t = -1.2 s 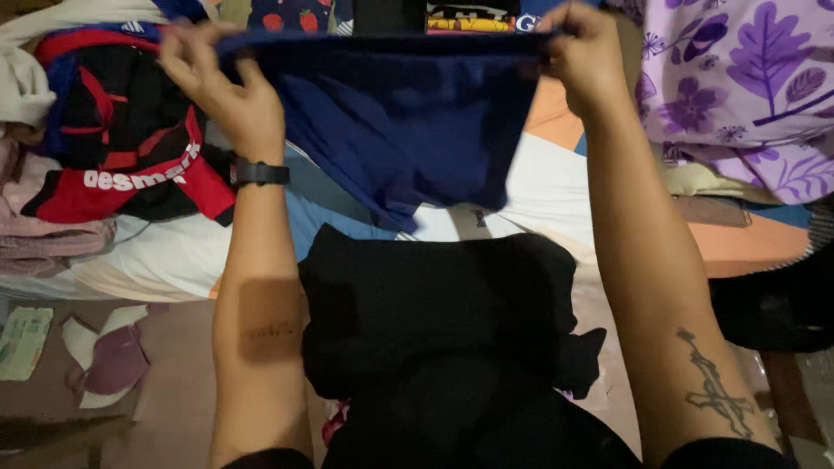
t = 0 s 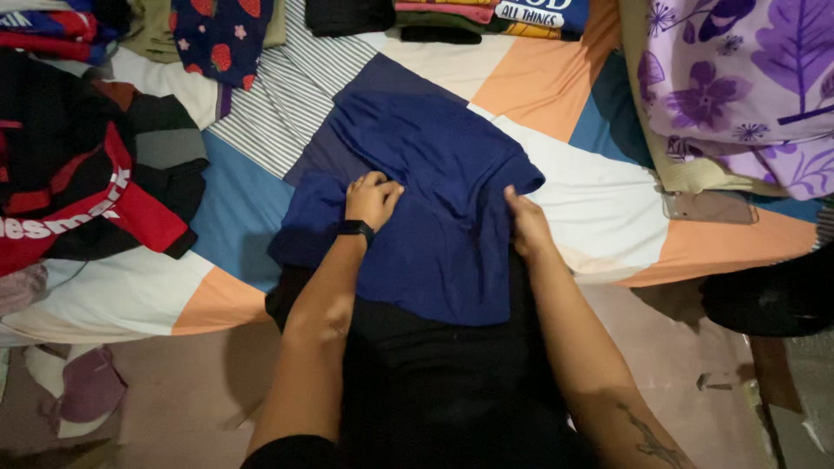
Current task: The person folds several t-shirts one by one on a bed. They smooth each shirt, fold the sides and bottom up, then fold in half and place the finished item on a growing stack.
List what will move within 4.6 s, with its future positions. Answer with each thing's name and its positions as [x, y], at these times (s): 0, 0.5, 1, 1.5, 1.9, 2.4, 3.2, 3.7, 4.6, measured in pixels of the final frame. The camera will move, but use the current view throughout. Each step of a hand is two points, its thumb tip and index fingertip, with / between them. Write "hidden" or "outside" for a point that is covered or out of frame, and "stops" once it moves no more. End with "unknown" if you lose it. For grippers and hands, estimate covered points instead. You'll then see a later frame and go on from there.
navy blue shorts: [420, 208] [412, 204] [392, 200] [416, 197] [429, 206] [428, 158] [506, 129] [487, 124] [411, 113]
left hand: [400, 189]/[395, 184] [355, 138]/[353, 152] [346, 135]/[304, 76] [295, 163]/[294, 138] [297, 172]/[309, 150] [371, 228]/[372, 202] [360, 188]/[361, 193] [437, 245]/[409, 214] [293, 191]/[272, 169]
right hand: [510, 190]/[503, 204] [497, 193]/[484, 190] [498, 205]/[436, 192] [548, 169]/[589, 95] [549, 134]/[528, 108] [550, 184]/[527, 156] [618, 87]/[599, 67] [567, 12]/[561, 17] [541, 5]/outside

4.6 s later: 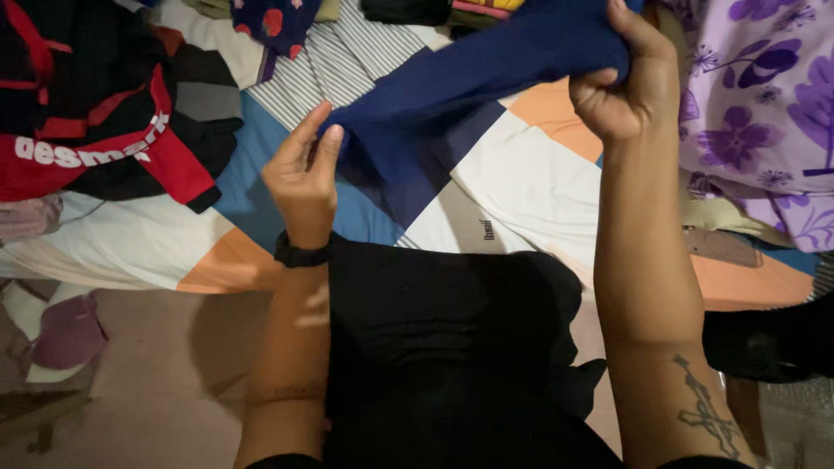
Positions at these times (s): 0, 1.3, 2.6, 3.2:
navy blue shorts: [469, 78] [437, 166] [470, 169] [427, 163]
left hand: [337, 135]/[322, 109] [358, 175]/[319, 190] [420, 209]/[417, 186] [370, 178]/[373, 177]
right hand: outside [522, 170]/[532, 167] [527, 191]/[533, 194] [399, 206]/[423, 165]

